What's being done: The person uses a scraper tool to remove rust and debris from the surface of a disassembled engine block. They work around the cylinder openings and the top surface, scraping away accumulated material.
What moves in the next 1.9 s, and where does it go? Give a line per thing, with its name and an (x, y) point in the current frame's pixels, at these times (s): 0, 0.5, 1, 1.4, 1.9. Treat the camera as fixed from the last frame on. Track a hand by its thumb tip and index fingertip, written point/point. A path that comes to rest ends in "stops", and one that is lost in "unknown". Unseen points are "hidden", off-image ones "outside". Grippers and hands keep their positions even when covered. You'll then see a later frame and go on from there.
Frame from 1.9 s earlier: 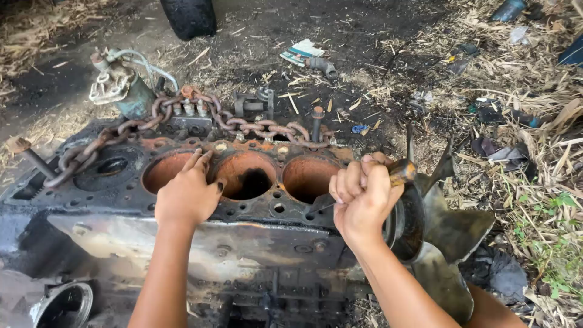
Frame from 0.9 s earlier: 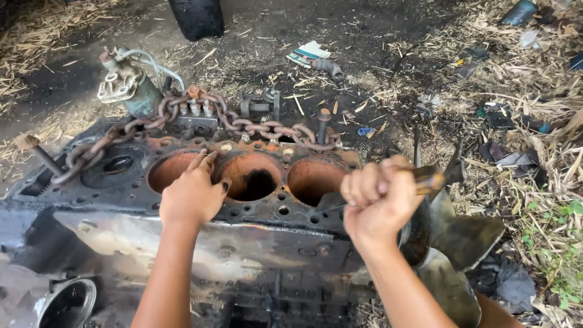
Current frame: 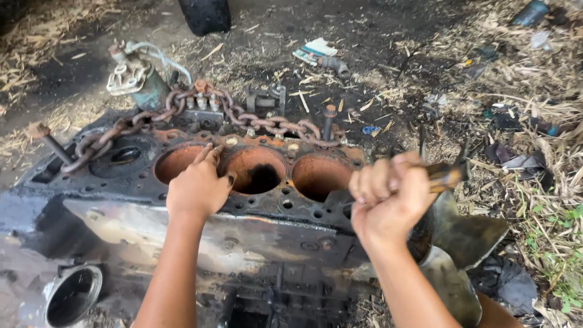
scraper with amber handle: (401, 186) (398, 188) (365, 195) (363, 194) (380, 195)
right hand: (398, 164)/(400, 178) (395, 165)/(396, 182) (359, 171)/(367, 187) (357, 173)/(362, 185) (370, 168)/(377, 188)

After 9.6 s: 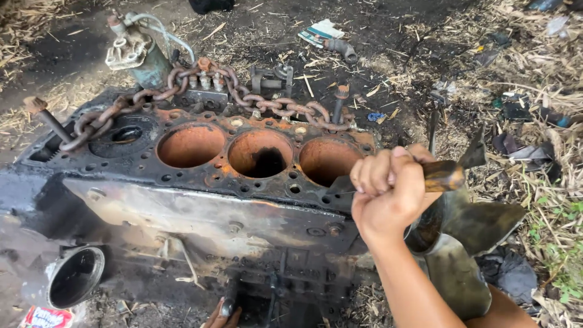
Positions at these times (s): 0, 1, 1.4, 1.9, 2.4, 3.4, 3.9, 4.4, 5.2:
scraper with amber handle: (401, 180) (395, 179) (381, 177) (379, 181) (394, 175) (413, 170) (386, 177) (383, 173) (382, 178)
left hand: (235, 318)/(242, 307) (236, 298)/(237, 277) (236, 298)/(236, 276) (235, 297)/(240, 280) stops
right hand: (394, 156)/(403, 173) (390, 150)/(396, 173) (374, 151)/(378, 177) (368, 155)/(368, 177) (388, 149)/(383, 165) (404, 142)/(406, 169) (376, 149)/(378, 176) (371, 147)/(374, 165) (369, 151)/(377, 170)

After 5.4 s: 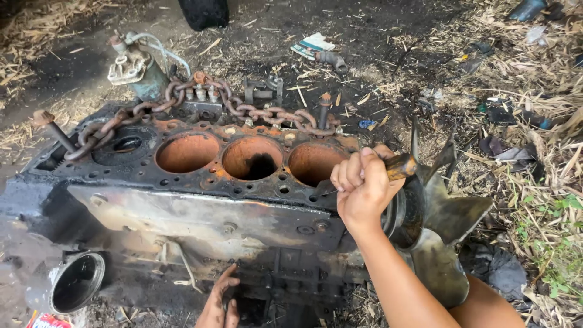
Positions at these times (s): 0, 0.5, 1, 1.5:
scraper with amber handle: (369, 178) (370, 172) (396, 166) (359, 168)
right hand: (363, 153)/(369, 170) (367, 151)/(371, 166) (383, 143)/(385, 158) (358, 139)/(352, 162)

